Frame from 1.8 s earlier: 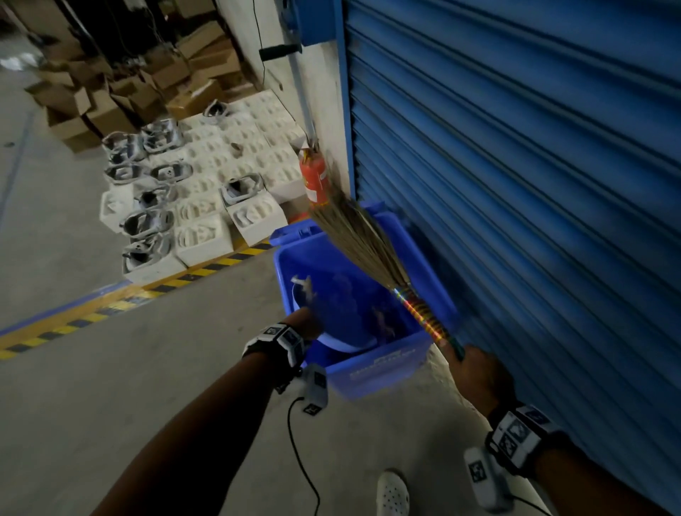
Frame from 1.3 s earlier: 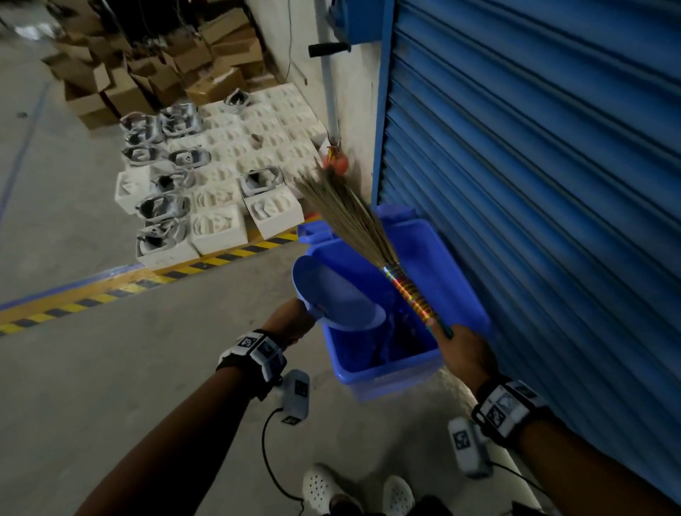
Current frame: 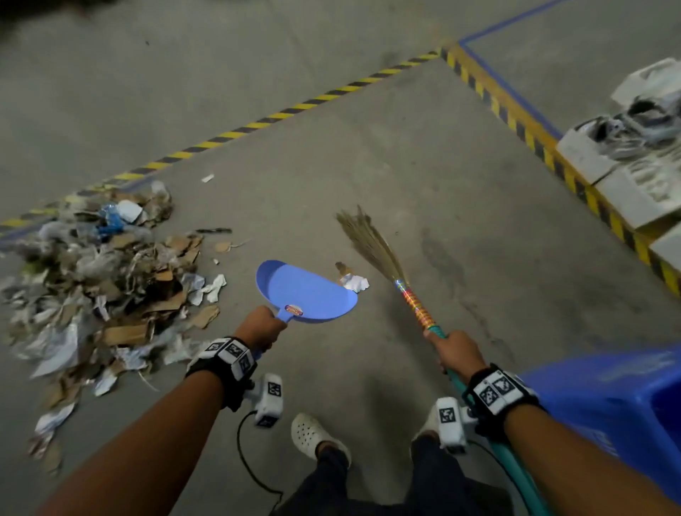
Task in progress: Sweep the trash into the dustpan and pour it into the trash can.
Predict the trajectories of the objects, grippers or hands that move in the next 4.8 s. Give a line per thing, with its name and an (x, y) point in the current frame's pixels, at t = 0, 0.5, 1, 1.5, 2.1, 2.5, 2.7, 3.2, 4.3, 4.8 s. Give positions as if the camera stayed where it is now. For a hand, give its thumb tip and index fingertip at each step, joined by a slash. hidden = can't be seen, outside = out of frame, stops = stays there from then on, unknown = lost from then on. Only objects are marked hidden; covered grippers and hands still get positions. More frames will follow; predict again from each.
blue plastic dustpan: (303, 294) (264, 283) (227, 319) (158, 360) (110, 409) (76, 400) (69, 384) (124, 361) (143, 358) (117, 380)
grass broom with teal handle: (402, 286) (362, 289) (265, 305) (189, 318) (152, 352) (150, 326) (153, 316) (193, 293) (167, 280) (160, 272)
left hand: (294, 312)/(274, 326) (250, 295)/(239, 303) (220, 339)/(214, 346) (153, 390)/(151, 394) (98, 444)/(100, 444) (48, 433)/(45, 435) (40, 415)/(32, 418) (116, 391)/(115, 394) (141, 383)/(139, 388) (111, 407)/(109, 408)
right hand: (423, 330)/(434, 361) (377, 318)/(380, 337) (280, 323)/(286, 334) (218, 328)/(231, 332) (177, 347)/(188, 345) (175, 324)/(190, 322) (180, 318)/(191, 319) (220, 285)/(231, 282) (188, 279)/(203, 282) (180, 272)/(194, 279)

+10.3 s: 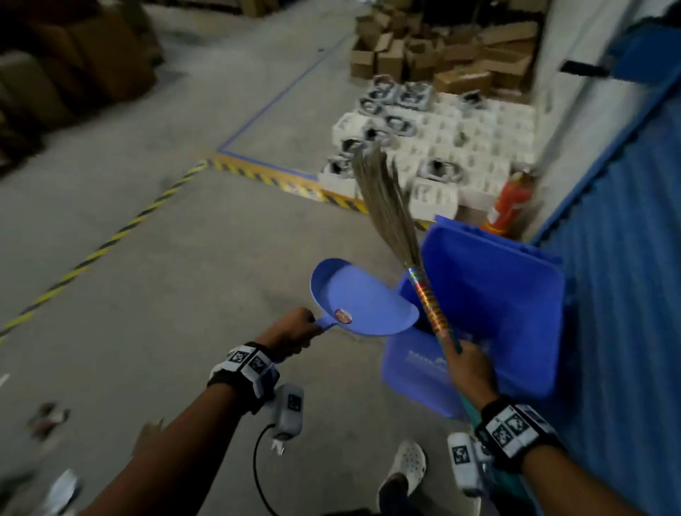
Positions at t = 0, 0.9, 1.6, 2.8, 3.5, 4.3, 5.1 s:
blue plastic dustpan: (359, 301) outside outside outside outside outside outside
grass broom with teal handle: (416, 276) (244, 431) outside outside outside outside outside
left hand: (327, 327)/(307, 336) outside outside outside outside outside outside
right hand: (443, 337)/(445, 345) (279, 440)/(296, 461) outside (18, 465)/(34, 457) (21, 483)/(38, 471) outside/(12, 485) outside

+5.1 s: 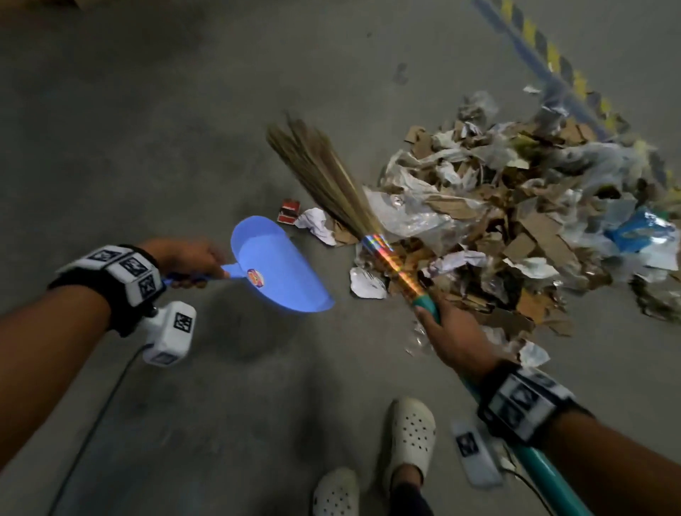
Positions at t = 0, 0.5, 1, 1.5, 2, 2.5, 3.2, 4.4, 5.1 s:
blue plastic dustpan: (276, 267) (280, 276) (395, 303) (407, 318) (406, 305) (474, 312) (599, 303) hidden hidden
grass broom with teal handle: (373, 244) (396, 267) (541, 376) (645, 482) (553, 363) (527, 335) (677, 345) hidden hidden
bunch of cardboard and paper scraps: hidden hidden (481, 275) (502, 306) (486, 297) (501, 289) (630, 259) hidden hidden
large clear plastic bag: (406, 214) (409, 215) (427, 207) stops
left hand: (224, 275)/(214, 281) (239, 298)/(239, 298) (351, 314)/(353, 310) (371, 320)/(362, 319) (378, 303)/(366, 296) (454, 316)/(440, 307) (577, 315)/(549, 306) unknown
right hand: (412, 305)/(422, 311) (420, 298)/(433, 322) (574, 461)/(581, 489) outside (560, 416)/(553, 449) (534, 385)/(527, 407) outside unknown

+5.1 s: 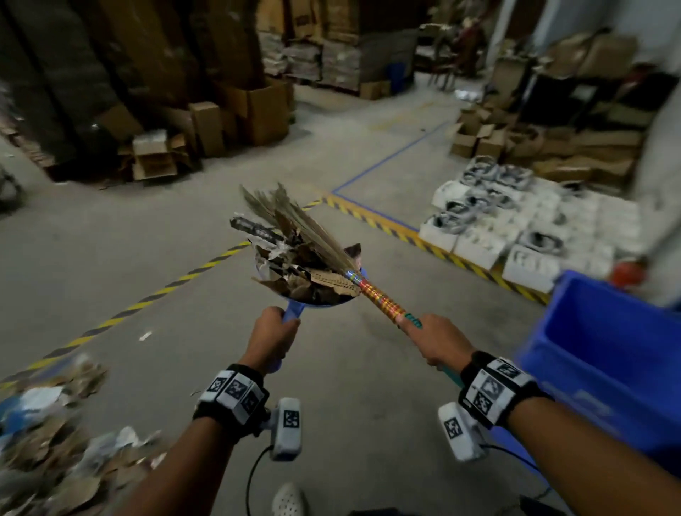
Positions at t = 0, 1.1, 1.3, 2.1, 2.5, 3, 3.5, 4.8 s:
blue plastic dustpan: (309, 285) (658, 313) (650, 333) (630, 296) (491, 296) (259, 471) outside outside
grass broom with teal handle: (353, 278) outside outside (669, 321) (554, 280) (333, 347) (121, 457) outside
bunch of cardboard and paper scraps: (300, 264) (662, 290) (655, 314) hidden hidden hidden hidden hidden
left hand: (299, 317)/(292, 325) (631, 315)/(619, 314) (632, 314)/(626, 318) (618, 299)/(593, 304) (482, 330)/(472, 341) outside outside outside
right hand: (402, 317)/(420, 344) outside outside outside (588, 328)/(593, 350) (391, 377)/(409, 390) (202, 440)/(234, 436) outside

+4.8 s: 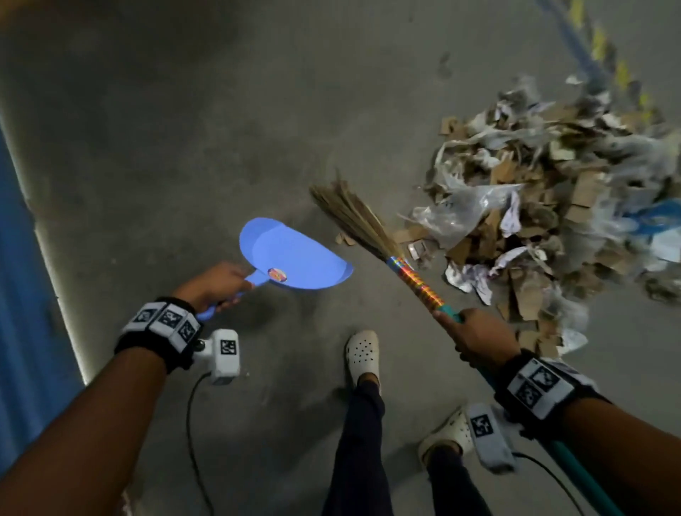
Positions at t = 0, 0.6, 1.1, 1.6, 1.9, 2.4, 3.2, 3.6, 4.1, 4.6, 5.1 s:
blue plastic dustpan: (292, 257) (338, 256) (437, 241) (412, 214) (446, 227) (457, 263) (520, 288) (537, 292) (604, 324) outside outside
grass broom with teal handle: (396, 263) (475, 305) (591, 358) (495, 221) (531, 289) (632, 363) (563, 313) (562, 308) (645, 352) outside outside
large clear plastic bag: (460, 211) (460, 211) (460, 211) (460, 211) (484, 242) (511, 268) (552, 267) (570, 263) (650, 290) outside outside
left hand: (251, 288)/(247, 296) (300, 257)/(300, 259) (403, 236)/(397, 237) (385, 208)/(381, 205) (423, 227)/(417, 221) (432, 254)/(428, 249) (501, 291)/(489, 287) (517, 297)/(506, 295) (580, 338)/(554, 332) (669, 376)/(630, 364) outside
right hand: (435, 310)/(454, 336) (504, 344)/(516, 369) (636, 424)/(630, 443) (508, 259)/(513, 269) (546, 328)/(545, 347) (637, 414)/(619, 434) (557, 346)/(548, 361) (567, 345)/(553, 360) (652, 412)/(637, 407) outside outside

